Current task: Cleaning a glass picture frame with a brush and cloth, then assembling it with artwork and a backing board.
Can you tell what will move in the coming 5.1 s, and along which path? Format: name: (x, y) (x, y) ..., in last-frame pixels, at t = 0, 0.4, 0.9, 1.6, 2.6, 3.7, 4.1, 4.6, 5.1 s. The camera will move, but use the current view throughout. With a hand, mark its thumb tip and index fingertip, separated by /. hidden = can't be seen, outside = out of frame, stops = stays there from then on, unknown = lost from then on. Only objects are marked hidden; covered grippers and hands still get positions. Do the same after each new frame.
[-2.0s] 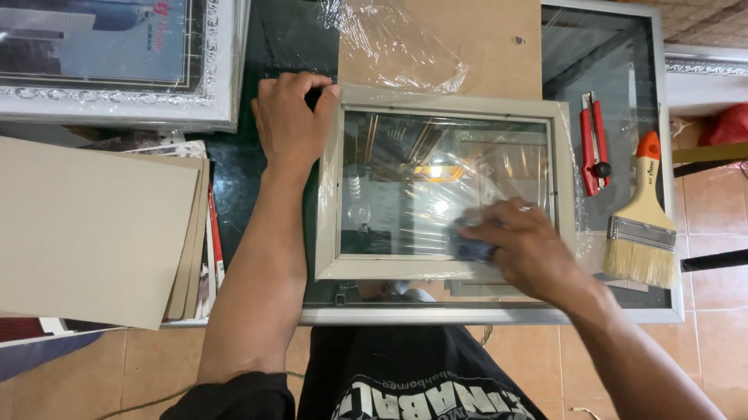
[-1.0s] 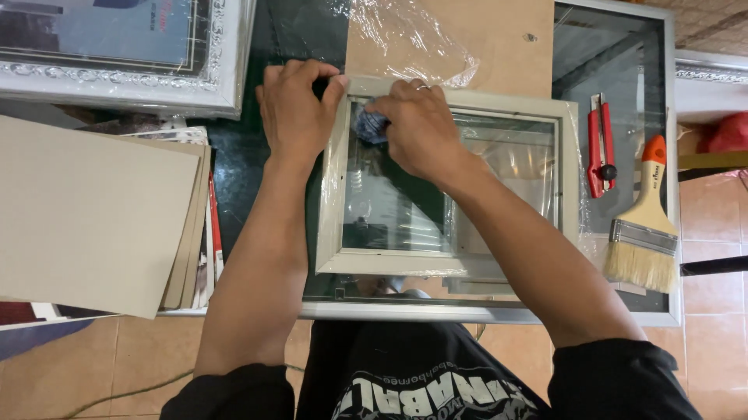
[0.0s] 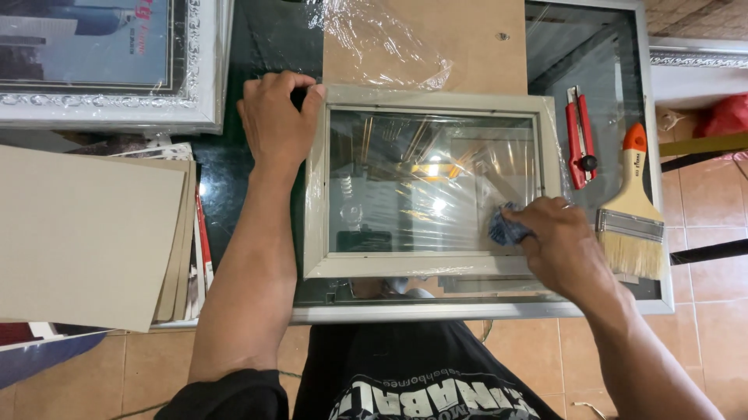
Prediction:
blue cleaning cloth: (506, 226) (339, 232) (506, 221) (521, 183) (341, 139) (498, 133) (391, 137) (525, 156) (365, 161)
right hand: (531, 239)/(507, 214) (371, 236)/(341, 219) (531, 227)/(502, 205) (549, 189)/(522, 173) (366, 140)/(342, 126) (523, 136)/(497, 119) (419, 136)/(395, 122) (543, 159)/(516, 143) (393, 158)/(360, 148)

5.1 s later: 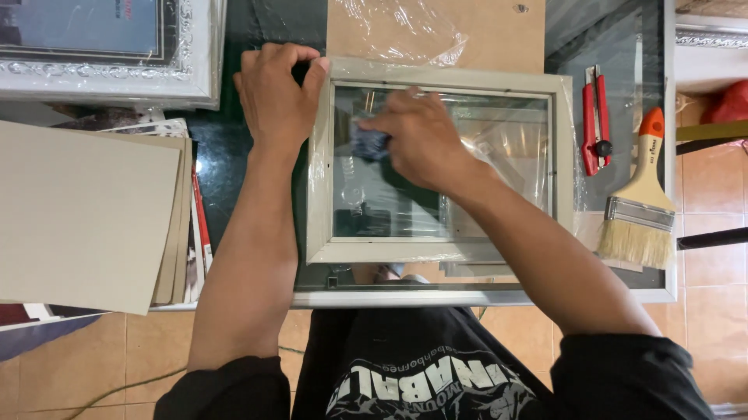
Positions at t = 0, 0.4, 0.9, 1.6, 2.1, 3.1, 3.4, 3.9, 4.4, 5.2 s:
blue cleaning cloth: (369, 140) (502, 155) (433, 180) (363, 180) (399, 193) (376, 110) (422, 116) (530, 132) (557, 97) (531, 221)
left hand: (326, 62)/(315, 60) (323, 63)/(311, 63) (323, 65)/(311, 63) (340, 67)/(320, 41) (396, 209)/(396, 190) (388, 133)/(367, 92) (436, 148)/(411, 93) (519, 146)/(527, 109) (543, 134)/(554, 115) (522, 241)/(520, 235)
right hand: (400, 137)/(364, 125) (528, 158)/(500, 138) (466, 184)/(430, 164) (380, 186)/(359, 160) (420, 230)/(413, 189) (543, 102)/(563, 71) (556, 99)/(562, 71) (562, 110)/(559, 75) (565, 97)/(557, 77) (553, 120)/(543, 83)

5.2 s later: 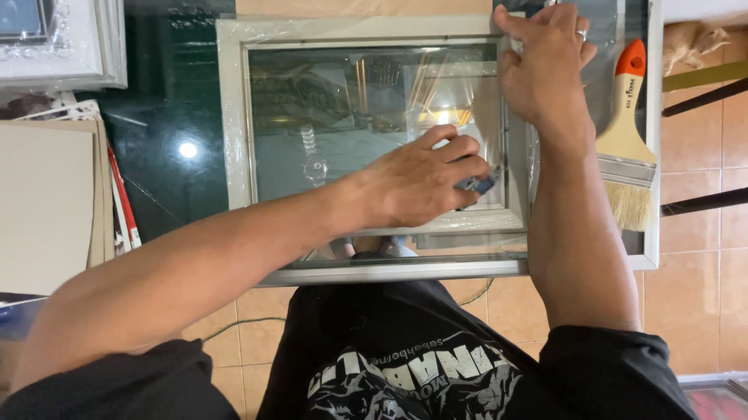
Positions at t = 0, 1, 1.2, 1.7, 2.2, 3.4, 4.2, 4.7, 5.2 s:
blue cleaning cloth: (477, 183) (387, 191) (458, 148) (263, 170) (362, 76) (453, 151) (304, 97) (290, 65) (473, 53)
left hand: (464, 206)/(467, 199) (379, 208)/(375, 181) (278, 182)/(238, 137) (298, 243)/(212, 141) (295, 236)/(213, 145) (293, 237)/(215, 147) (295, 233)/(214, 144) stops
right hand: (515, 64)/(500, 19) (394, 211)/(379, 167) (459, 158)/(468, 137) (293, 187)/(284, 172) (376, 93)/(376, 73) (461, 162)/(460, 139) (331, 105)/(315, 92) (316, 66)/(299, 49) (465, 65)/(473, 43)

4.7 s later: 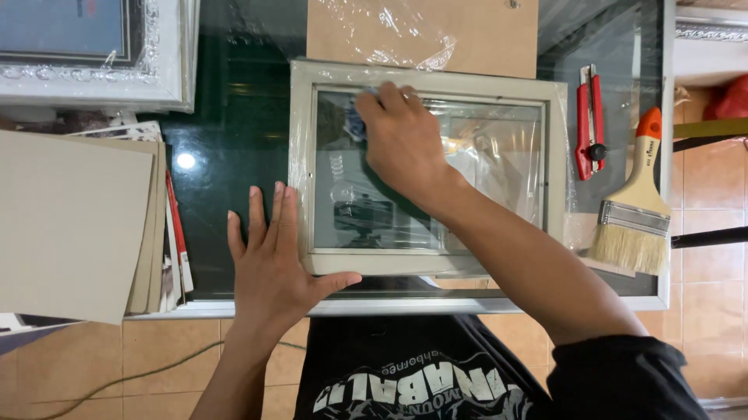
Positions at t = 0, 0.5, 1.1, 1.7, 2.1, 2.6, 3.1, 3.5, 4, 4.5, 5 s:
blue cleaning cloth: (356, 121) (521, 122) (409, 112) (368, 146) (449, 166) (534, 215) (323, 96) (339, 213) (423, 112) (519, 195) (335, 211)
right hand: (380, 124)/(368, 108) (513, 132)/(522, 114) (411, 142)/(398, 114) (373, 191)/(355, 150) (441, 208)/(431, 165) (534, 241)/(522, 210) (349, 111)/(324, 89) (357, 245)/(330, 224) (444, 134)/(421, 105) (519, 224)/(514, 193) (354, 249)/(336, 212)

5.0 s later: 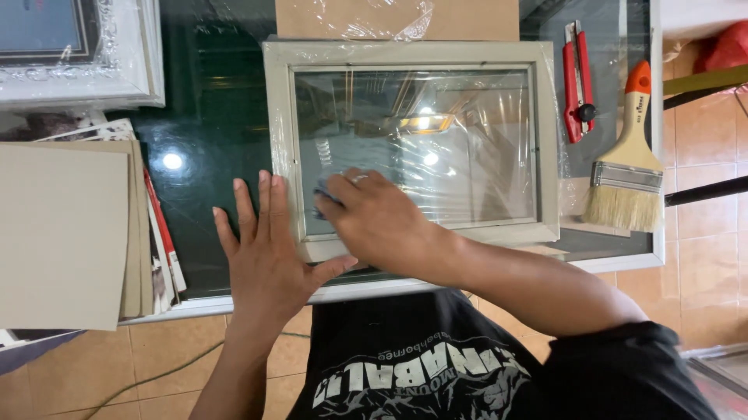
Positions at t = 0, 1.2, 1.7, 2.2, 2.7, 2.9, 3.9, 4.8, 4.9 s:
blue cleaning cloth: (324, 197) (433, 91) (533, 93) outside (621, 10) stops
wide paintbrush with orange-tipped handle: (629, 155) (629, 155) (629, 155) (626, 161) (625, 165) (665, 179) (630, 63) (458, 248) (464, 201)
right hand: (345, 235)/(324, 198) (420, 124)/(420, 101) (517, 107)/(518, 86) outside (617, 135)/(654, 129) (694, 124)/(686, 124) (613, 76)/(625, 34) (481, 236)/(454, 219) (474, 197)/(455, 179)

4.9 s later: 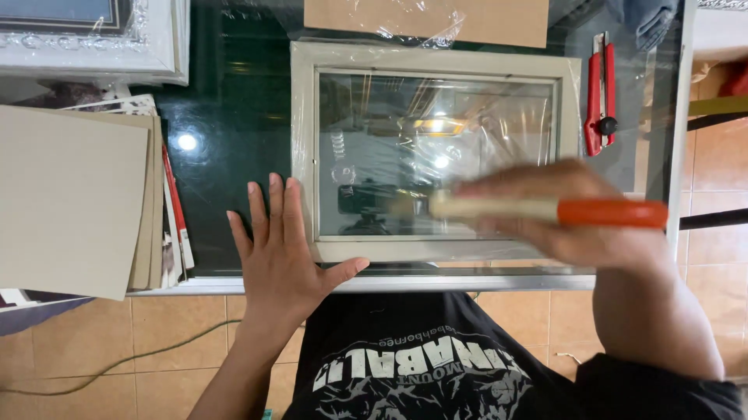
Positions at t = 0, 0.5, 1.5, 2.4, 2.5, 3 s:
wide paintbrush with orange-tipped handle: (473, 208) (374, 183) (437, 207) (383, 172) (486, 154) (416, 96)
right hand: (484, 205)/(466, 185) (393, 199)/(365, 166) (433, 211)/(431, 176) (396, 178)/(400, 131) (501, 164)/(510, 118) (418, 93)/(421, 55)

